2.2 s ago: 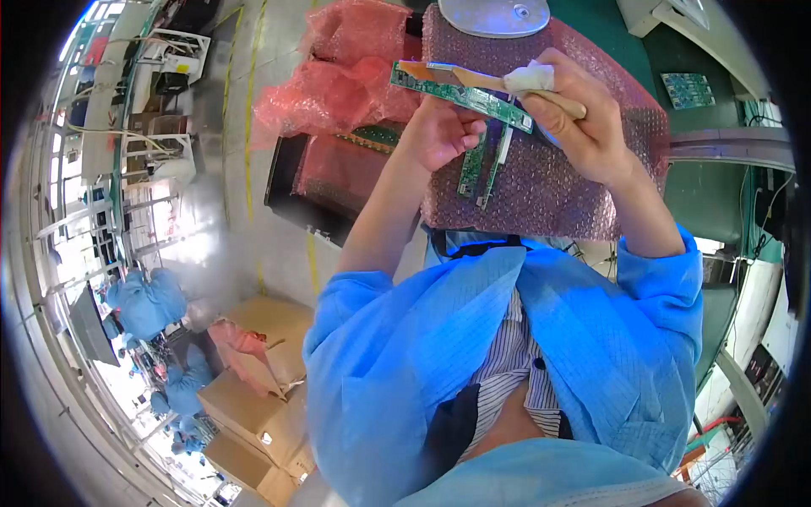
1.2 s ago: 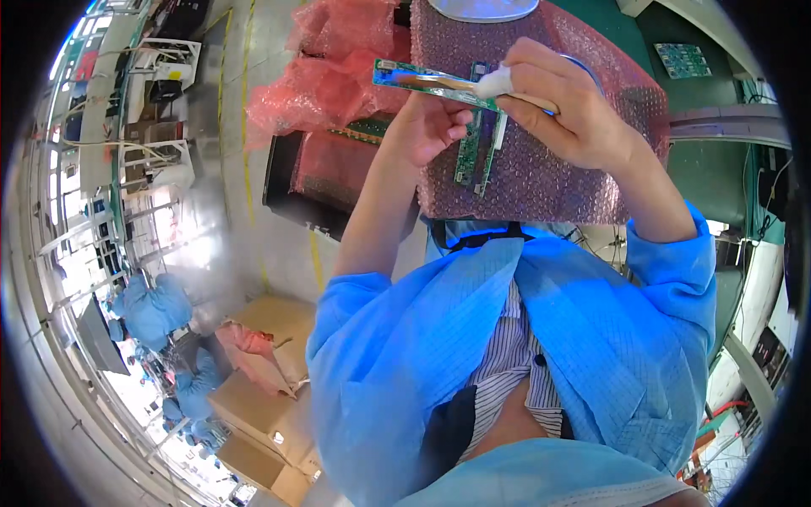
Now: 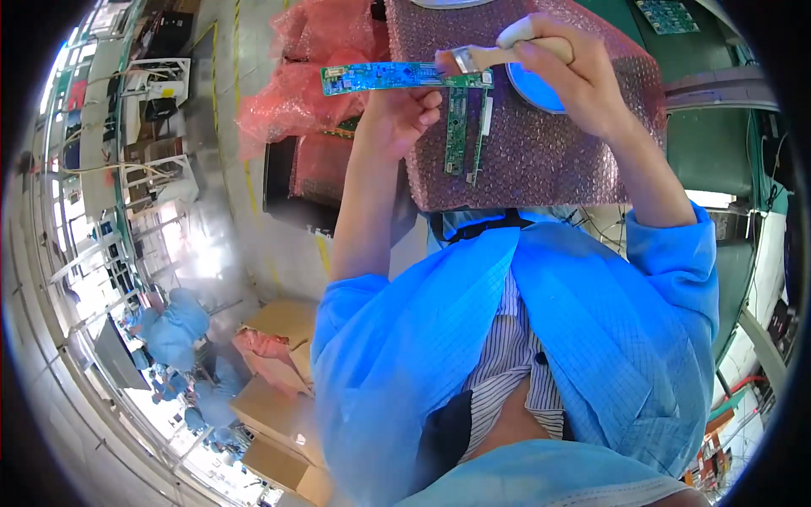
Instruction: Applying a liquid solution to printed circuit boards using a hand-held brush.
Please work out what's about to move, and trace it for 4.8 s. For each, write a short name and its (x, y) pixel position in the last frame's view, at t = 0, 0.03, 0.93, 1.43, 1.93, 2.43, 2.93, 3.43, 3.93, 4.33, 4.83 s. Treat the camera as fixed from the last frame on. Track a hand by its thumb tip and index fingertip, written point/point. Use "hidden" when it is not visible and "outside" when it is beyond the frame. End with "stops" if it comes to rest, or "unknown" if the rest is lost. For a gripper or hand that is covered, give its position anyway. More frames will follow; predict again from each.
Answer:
wooden-handled flat brush: (502, 56) (504, 53) (489, 51) (485, 56) (492, 53) (484, 58) (497, 79) (479, 66) (433, 89) (425, 102) (393, 114)
long narrow green circuit board: (407, 76) (405, 76) (378, 89) (376, 101) (371, 108) (365, 111) (364, 107) (364, 102) (377, 106) (368, 110) (377, 101)
left hand: (376, 69)/(418, 65) (374, 69)/(415, 64) (363, 86)/(384, 69) (361, 100)/(379, 79) (356, 102)/(374, 81) (351, 103)/(373, 83) (348, 106)/(364, 86) (348, 96)/(377, 80) (371, 104)/(394, 81) (353, 103)/(382, 86) (370, 106)/(391, 78)
right hand: (520, 55)/(502, 46) (520, 53)/(501, 43) (521, 43)/(502, 36) (523, 44)/(503, 37) (529, 41)/(510, 36) (507, 69)/(495, 54) (515, 90)/(503, 77) (510, 65)/(491, 54) (468, 85)/(445, 77) (467, 87)/(447, 78) (429, 101)/(405, 89)

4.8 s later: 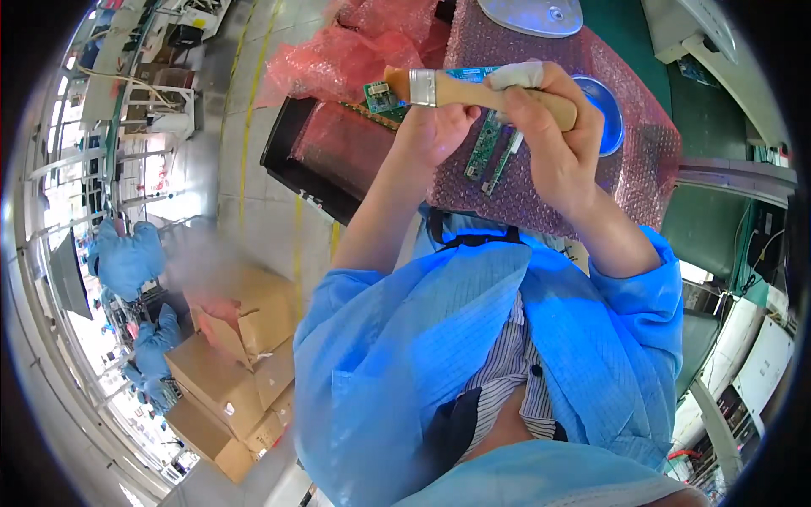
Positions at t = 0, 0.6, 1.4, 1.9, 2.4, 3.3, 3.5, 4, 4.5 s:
wooden-handled flat brush: (482, 95) (526, 84) (556, 85) (558, 94) (697, 219) (689, 327) (687, 328) (683, 310) (664, 243)
long narrow green circuit board: (449, 82) (436, 81) (426, 88) (423, 90) (571, 155) (673, 194) (679, 200) (690, 191) (690, 191)
left hand: (431, 86)/(456, 70) (417, 76)/(448, 70) (414, 81)/(440, 75) (411, 84)/(435, 77) (598, 152)/(610, 145) (667, 217)/(667, 214) (660, 234)/(660, 232) (633, 258)/(637, 254) (500, 131)/(487, 113)
right hand: (520, 96)/(499, 78) (558, 91)/(540, 77) (578, 84)/(563, 75) (589, 95)/(575, 85) (711, 252)/(713, 241) (689, 355)/(693, 345) (688, 355)/(691, 345) (687, 340)/(690, 330) (684, 273)/(683, 261)

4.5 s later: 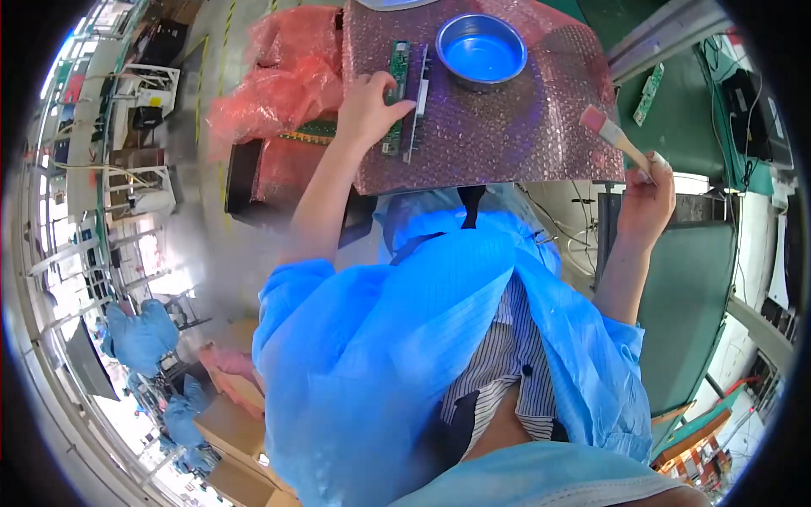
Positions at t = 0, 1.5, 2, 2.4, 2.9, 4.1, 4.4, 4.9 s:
wooden-handled flat brush: (623, 144) (534, 60) (549, 57) (572, 49) (377, 15) (382, 34) (356, 33) (397, 15)
long narrow green circuit board: (395, 98) (358, 81) (313, 72) (334, 62) (363, 54) (354, 66) stops
left hand: (406, 101)/(389, 90) (346, 92)/(363, 71) (304, 68)/(320, 59) (320, 57)/(342, 51) (344, 48)/(384, 42) (336, 62)/(375, 54) (343, 56)/(375, 52) (329, 56)/(365, 51)
right hand: (661, 167)/(654, 156) (551, 49)/(544, 47) (566, 46)/(559, 44) (596, 39)/(590, 34) (417, 10)/(403, 2) (412, 44)/(401, 31) (392, 23)/(379, 17) (413, 9)/(400, 10)

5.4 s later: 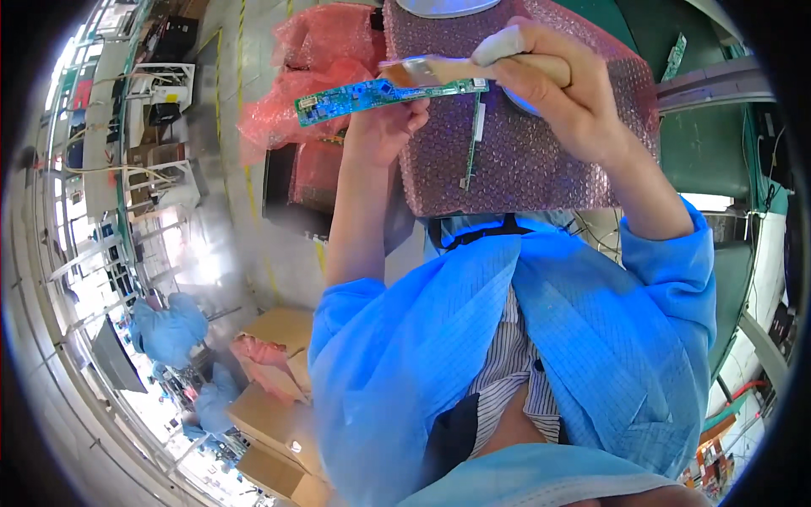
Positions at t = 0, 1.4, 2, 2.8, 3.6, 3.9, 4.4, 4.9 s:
wooden-handled flat brush: (471, 70) (465, 63) (415, 124) (484, 75) (455, 86) (499, 70) (503, 65) (504, 62)
long narrow green circuit board: (390, 93) (395, 88) (400, 92) (385, 94) (387, 95) (380, 101) (384, 116) (385, 117)
left hand: (361, 84)/(398, 79) (370, 82)/(404, 70) (377, 97)/(414, 81) (366, 87)/(395, 77) (369, 87)/(395, 78) (370, 95)/(387, 88) (380, 104)/(381, 114) (380, 109)/(377, 118)
right hand: (505, 78)/(488, 69) (501, 60)/(480, 49) (454, 143)/(444, 130) (505, 82)/(488, 70) (486, 77)/(466, 69) (527, 63)/(511, 56) (528, 56)/(512, 52) (531, 53)/(515, 49)

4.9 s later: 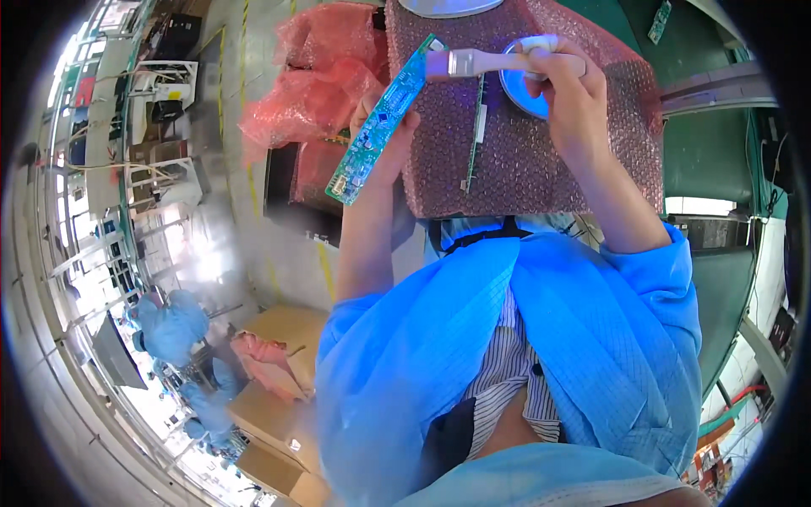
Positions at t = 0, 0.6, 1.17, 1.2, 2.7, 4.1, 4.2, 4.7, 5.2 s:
wooden-handled flat brush: (504, 62) (498, 61) (492, 95) (494, 94) (456, 77) (508, 73) (515, 81) (717, 187) (725, 277)
long narrow green circuit board: (384, 118) (383, 123) (380, 128) (378, 129) (369, 103) (373, 115) (376, 112) (607, 159) (698, 142)
left hand: (378, 110)/(376, 119) (375, 110)/(373, 125) (378, 116)/(365, 136) (376, 116)/(363, 136) (350, 105)/(376, 89) (354, 113)/(374, 97) (357, 111)/(378, 95) (611, 145)/(625, 129) (699, 148)/(701, 132)
right hand: (532, 54)/(515, 49) (530, 75)/(519, 58) (510, 101)/(497, 90) (513, 103)/(500, 92) (503, 67)/(481, 52) (537, 62)/(520, 58) (543, 70)/(526, 65) (735, 224)/(735, 210) (728, 310)/(730, 300)

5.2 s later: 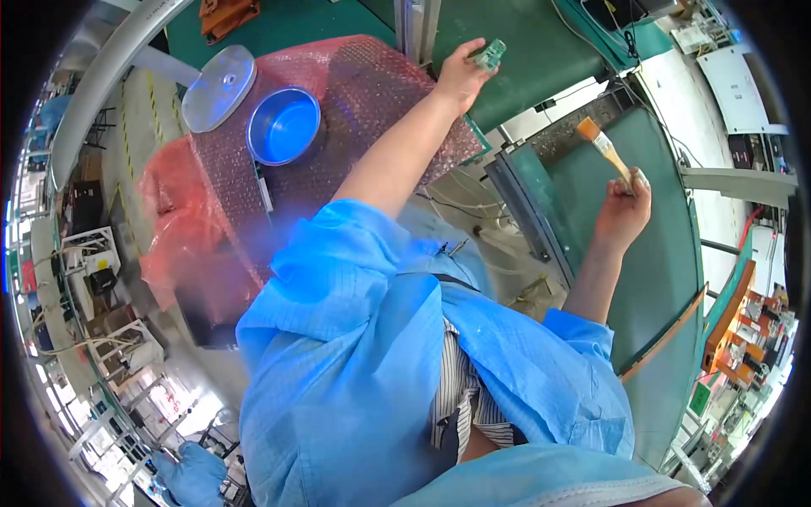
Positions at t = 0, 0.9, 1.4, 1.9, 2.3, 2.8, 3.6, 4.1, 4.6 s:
wooden-handled flat brush: (611, 153) (609, 163) (596, 151) (499, 111) (434, 122) (325, 103) (359, 82) (236, 116) (161, 246)
long narrow green circuit board: (488, 56) (491, 58) (473, 26) (463, 51) (463, 51) (463, 51) hidden hidden hidden
long narrow green circuit board: (264, 190) (264, 190) (264, 190) (264, 190) (263, 204) (257, 202) (199, 221) (215, 205) (208, 213)
left hand: (490, 60)/(487, 45) (488, 58)/(476, 50) (467, 45)/(470, 32) (265, 204)/(256, 192) (255, 217)/(249, 200) (255, 211)/(252, 190) (184, 229)/(191, 214) (198, 212)/(213, 199) (200, 215)/(220, 196)
right hand: (640, 182)/(636, 169) (637, 188)/(633, 176) (628, 171)/(622, 160) (550, 115)/(536, 107) (478, 113)/(466, 107) (335, 84)/(333, 83) (368, 59)/(365, 54) (250, 96)/(246, 88) (175, 244)/(163, 237)

